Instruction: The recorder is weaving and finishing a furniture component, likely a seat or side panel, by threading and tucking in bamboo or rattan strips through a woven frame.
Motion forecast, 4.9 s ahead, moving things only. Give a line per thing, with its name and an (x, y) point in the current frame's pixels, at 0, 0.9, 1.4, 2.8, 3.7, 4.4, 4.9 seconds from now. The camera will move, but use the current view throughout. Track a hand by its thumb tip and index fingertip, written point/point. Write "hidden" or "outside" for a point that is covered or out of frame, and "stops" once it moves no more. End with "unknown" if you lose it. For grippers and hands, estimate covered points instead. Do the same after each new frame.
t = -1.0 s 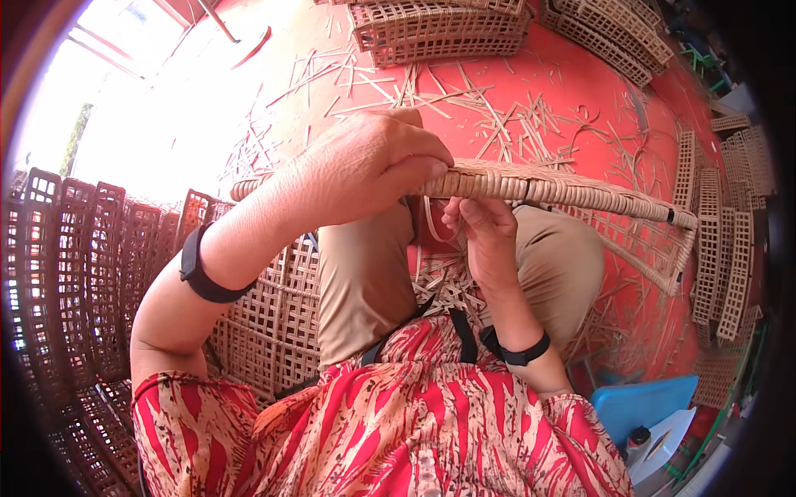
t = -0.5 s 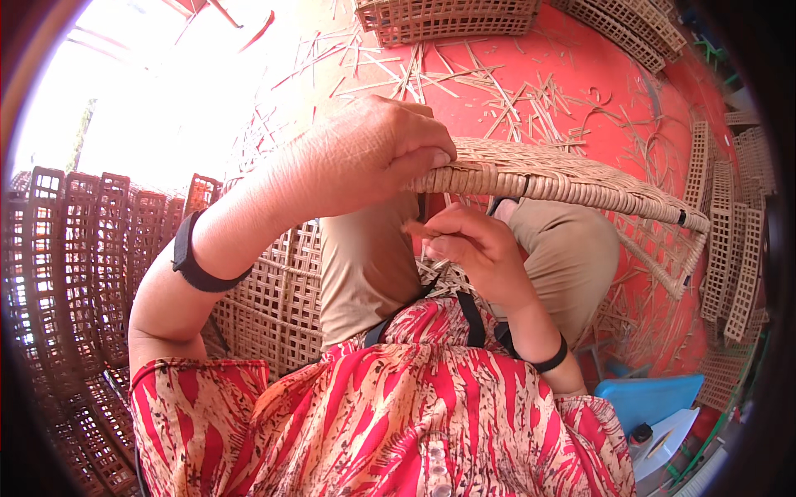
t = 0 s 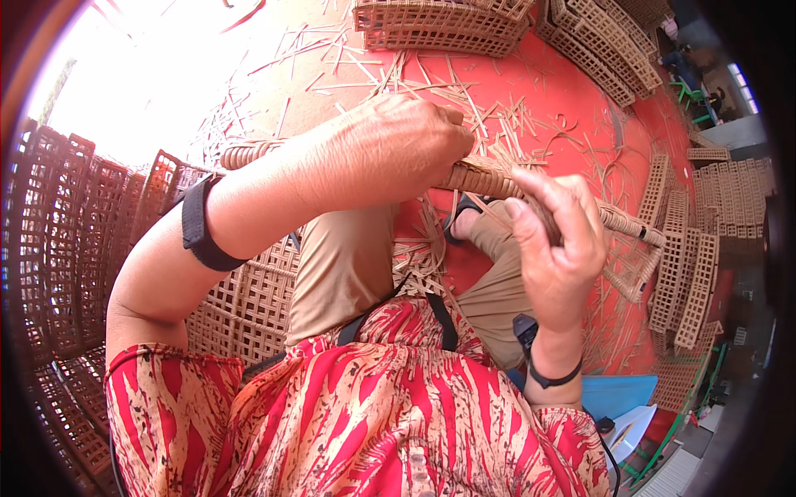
woven rattan panel: (479, 176) (483, 170) (426, 158) (408, 176) (407, 189) (396, 180) (446, 174)
thin rattan weaving strip: (529, 201) (492, 172) (490, 181) (540, 253) (504, 238) (515, 242) (525, 248)
left hand: (439, 163)/(440, 151) (448, 175)/(458, 152) (452, 260)/(461, 237) (471, 228)/(478, 223) (480, 254)/(487, 244) (449, 234)/(470, 224) (443, 245)/(442, 219)
right hand: (520, 199)/(525, 170) (512, 189)/(525, 181) (504, 178)/(521, 176) (575, 268)/(517, 217) (571, 271)/(527, 226) (577, 247)/(536, 221) (489, 236)/(503, 231)

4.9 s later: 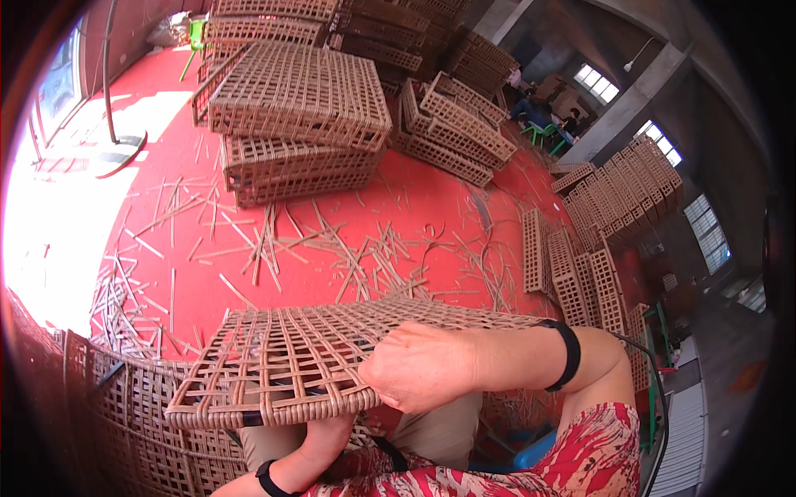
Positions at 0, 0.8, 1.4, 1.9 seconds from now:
woven rattan panel: (342, 342) (339, 357) (322, 358) (325, 363)
left hand: (358, 393)/(349, 372) (353, 377)/(355, 372) (347, 372)/(349, 365) (355, 382)/(354, 370)
right hand: (393, 385)/(402, 377) (362, 369)/(367, 362) (358, 363)/(363, 356) (362, 362)/(366, 353)

